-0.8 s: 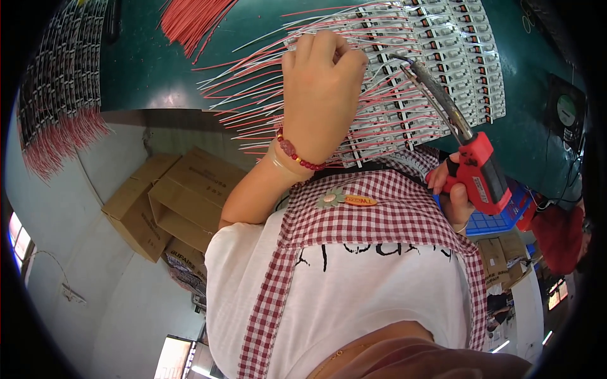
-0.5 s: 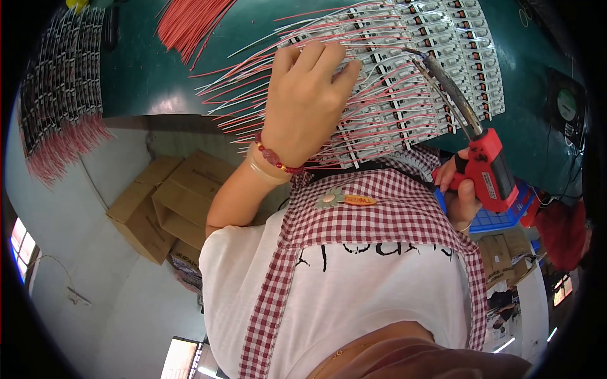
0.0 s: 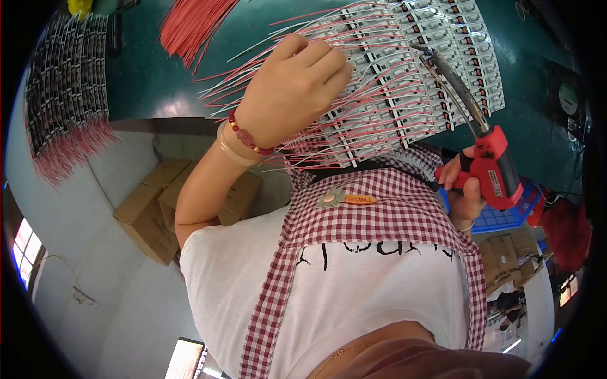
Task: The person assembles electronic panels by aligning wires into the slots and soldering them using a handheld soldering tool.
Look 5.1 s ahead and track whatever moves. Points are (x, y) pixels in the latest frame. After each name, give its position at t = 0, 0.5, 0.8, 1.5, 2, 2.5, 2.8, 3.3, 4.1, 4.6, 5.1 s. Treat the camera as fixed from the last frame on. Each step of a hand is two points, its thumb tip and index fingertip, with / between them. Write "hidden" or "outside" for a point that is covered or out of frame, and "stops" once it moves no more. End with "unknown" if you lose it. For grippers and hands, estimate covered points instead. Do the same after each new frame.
red handheld soldering gun: (490, 158) (495, 152) (501, 145) (520, 150) (525, 146) (526, 144) (525, 145) (524, 142) (527, 140) (528, 143) (527, 134)
left hand: (326, 82)/(343, 69) (242, 55)/(236, 61) (390, 258)/(397, 235) (437, 303)/(444, 292) (440, 312)/(445, 298) (436, 314)/(446, 298) (442, 310)/(449, 294) (441, 308)/(447, 291) (359, 90)/(354, 79) (325, 82)/(323, 76) (274, 108)/(274, 108)
right hand: (475, 183)/(465, 144) (480, 176)/(469, 139) (489, 172)/(473, 133) (509, 173)/(494, 138) (516, 171)/(498, 134) (518, 170)/(499, 134) (516, 172)/(497, 133) (516, 169)/(496, 132) (518, 165)/(498, 129) (520, 168)/(499, 130) (521, 159)/(499, 124)

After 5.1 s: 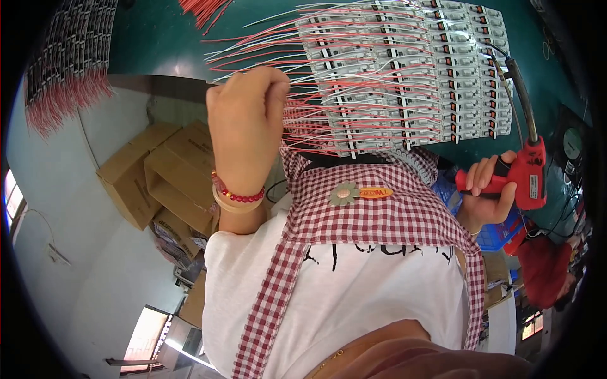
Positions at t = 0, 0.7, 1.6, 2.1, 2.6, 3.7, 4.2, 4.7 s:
red handheld soldering gun: (528, 167) (531, 138) (531, 144) (530, 145) (530, 147) (481, 163) (464, 154) (467, 157)
left hand: (285, 85)/(285, 85) (354, 77)/(356, 61) (349, 59)/(345, 47) (325, 44)/(327, 35) (363, 62)/(374, 50) (357, 39)/(356, 33) (366, 34)/(362, 34) (367, 33)/(364, 31)
right hand: (517, 189)/(503, 151) (523, 163)/(508, 128) (522, 170)/(507, 136) (522, 170)/(506, 136) (522, 172)/(505, 138) (451, 185)/(455, 145) (430, 167)/(436, 157) (432, 169)/(438, 158)

